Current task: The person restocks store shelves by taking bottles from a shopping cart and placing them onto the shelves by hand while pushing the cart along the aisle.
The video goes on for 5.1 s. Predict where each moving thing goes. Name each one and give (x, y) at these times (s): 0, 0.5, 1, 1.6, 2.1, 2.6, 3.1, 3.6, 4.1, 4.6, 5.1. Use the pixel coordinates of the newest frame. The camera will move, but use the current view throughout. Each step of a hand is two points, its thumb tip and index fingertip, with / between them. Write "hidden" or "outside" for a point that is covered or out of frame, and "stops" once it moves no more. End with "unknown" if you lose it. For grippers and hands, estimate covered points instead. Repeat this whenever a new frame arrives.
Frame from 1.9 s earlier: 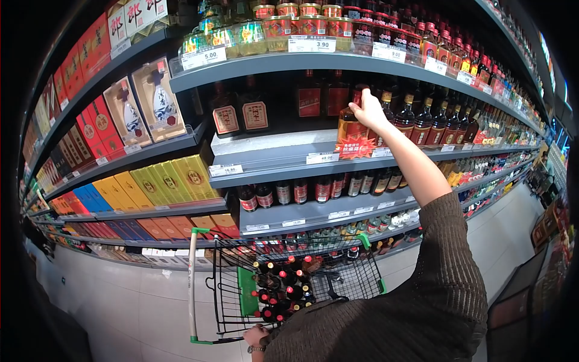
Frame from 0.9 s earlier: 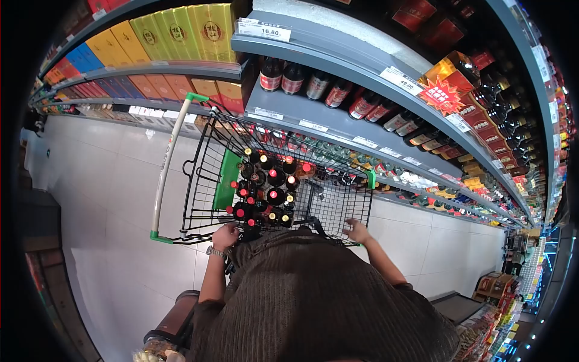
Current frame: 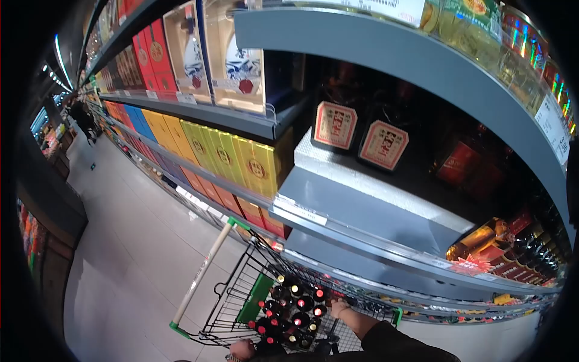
amber liquor bottle with red cap: (333, 306) (335, 308) (337, 311) (341, 340) (318, 348) (312, 346) (322, 354) (321, 353) (312, 350) (424, 307) (451, 205)

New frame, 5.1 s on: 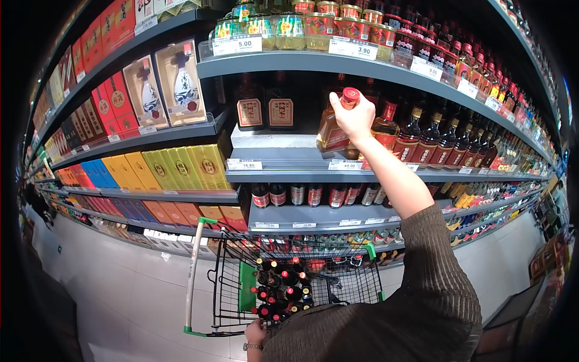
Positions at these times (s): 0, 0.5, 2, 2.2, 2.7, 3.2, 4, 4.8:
amber liquor bottle with red cap: (337, 127) (346, 136) (350, 140) stops
left hand: (266, 326)/(262, 321) (267, 326)/(263, 320) (268, 325)/(265, 320) (268, 325)/(267, 321) (218, 314)/(212, 303) (188, 303)/(191, 308) stops
right hand: (331, 96)/(342, 97) (340, 107)/(355, 113) (359, 311)/(363, 308) (356, 313)/(358, 311) (352, 314)/(357, 311) (354, 314)/(358, 309) (339, 323)/(343, 317) (343, 322)/(345, 312)

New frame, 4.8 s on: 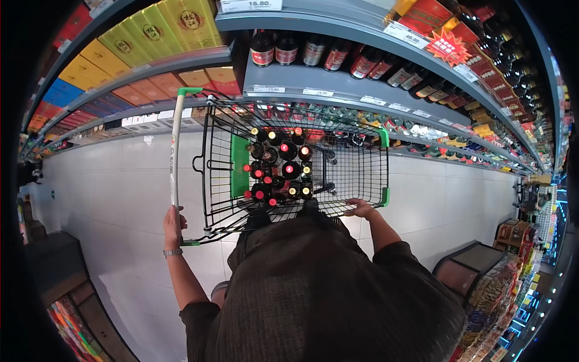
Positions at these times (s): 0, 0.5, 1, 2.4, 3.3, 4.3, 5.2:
shopping cart with green trim: (289, 163) (282, 151) (281, 145) (283, 157) (283, 157) (284, 163) (286, 162)
dark square bottle with cream label: (307, 171) (306, 170) (305, 174) (315, 174) (281, 220) outside outside
left hand: (171, 205)/(182, 209) (171, 204)/(181, 208) (170, 201)/(182, 207) (251, 166)/(268, 163) (249, 196)/(280, 206) (174, 207)/(174, 216) (174, 205)/(173, 215)
right hand: (343, 216)/(346, 202) (303, 181)/(308, 169) (302, 177)/(301, 171) (358, 179)/(355, 185) (292, 241)/(274, 220) outside outside

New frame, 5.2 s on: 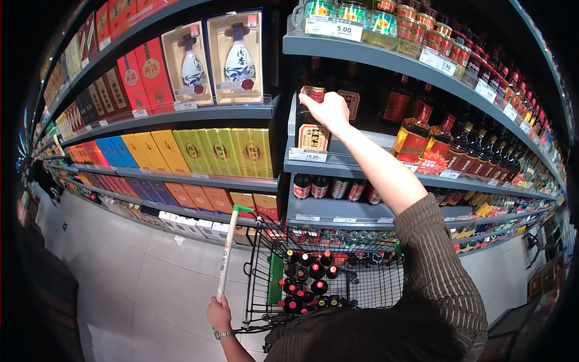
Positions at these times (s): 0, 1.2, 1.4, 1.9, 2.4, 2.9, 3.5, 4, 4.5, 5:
dark square bottle with cream label: hidden (334, 299) (334, 299) (334, 299) (334, 302) (334, 302) (347, 288) (337, 275) (336, 297) (346, 287)
left hand: (222, 296)/(218, 304) (223, 294)/(219, 303) (223, 294)/(220, 302) (224, 292)/(221, 301) (223, 293)/(221, 303) (221, 295)/(220, 304) (222, 294)/(218, 298) (293, 269)/(304, 269) (308, 292)/(328, 293) (300, 291)/(317, 288)
right hand: (301, 98)/(319, 107) (327, 190)/(328, 176) (328, 254)/(326, 247) (345, 299)/(347, 296) (330, 312)/(329, 305) (331, 309)/(331, 307) (351, 290)/(351, 291) (373, 273)/(372, 275) (361, 295)/(354, 279) (363, 276)/(353, 267)

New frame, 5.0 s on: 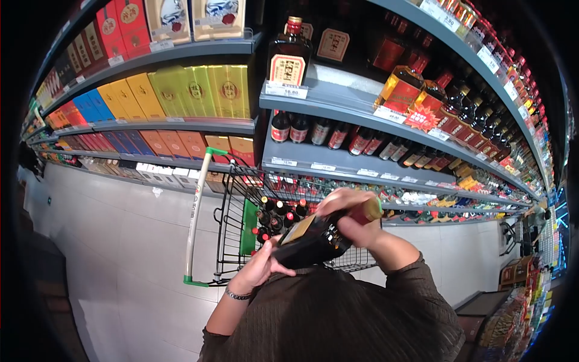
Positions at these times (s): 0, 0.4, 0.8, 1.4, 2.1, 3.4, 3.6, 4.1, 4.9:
shopping cart with green trim: (285, 217) (293, 226) (296, 226) (296, 223) (295, 223) (277, 214) stops
dark square bottle with cream label: (318, 237) (373, 86) (346, 63) (334, 69) stops
dark square bottle with cream label: hidden hidden hidden hidden hidden (297, 255) (297, 254) (299, 259) (310, 233)
left hand: (268, 239)/(288, 237) (189, 252)/(179, 252) (190, 254)/(188, 262) (191, 253)/(188, 261) (191, 250)/(189, 260) (192, 246)/(190, 256) (191, 245)/(189, 255) (192, 246)/(189, 256) (200, 242)/(187, 234)
right hand: (339, 224)/(327, 212) (391, 79)/(394, 69) (355, 35)/(360, 42) (332, 38)/(347, 48) (324, 36)/(338, 52) (306, 259)/(296, 251) (307, 261)/(295, 252) (302, 263)/(302, 259) (315, 232)/(319, 235)

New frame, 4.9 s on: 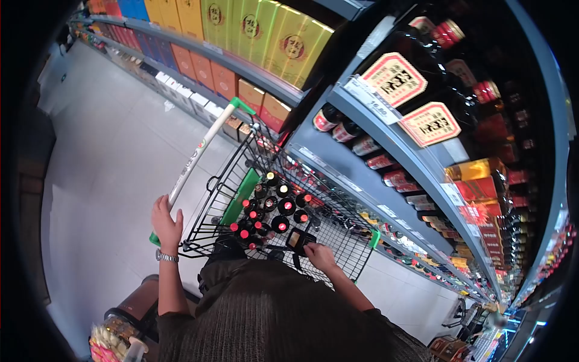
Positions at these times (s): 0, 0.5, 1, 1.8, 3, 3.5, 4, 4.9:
shopping cart with green trim: (276, 210) (282, 226) (282, 226) (282, 226) (291, 220) stops
dark square bottle with cream label: (299, 241) (286, 258) (283, 282) (278, 286) (526, 228) (489, 176) (473, 155) (475, 163)
left hand: (181, 210)/(170, 196) (273, 272)/(280, 239) (275, 299)/(289, 259) (248, 290)/(298, 294) (167, 214)/(158, 210) (170, 216)/(162, 214) stops
right hand: (306, 247)/(308, 250) (302, 275)/(307, 279) (290, 307)/(293, 304) (306, 272)/(297, 255) (542, 210)/(538, 212) (516, 138)/(509, 150) (494, 117)/(491, 144) (521, 152)/(520, 152)

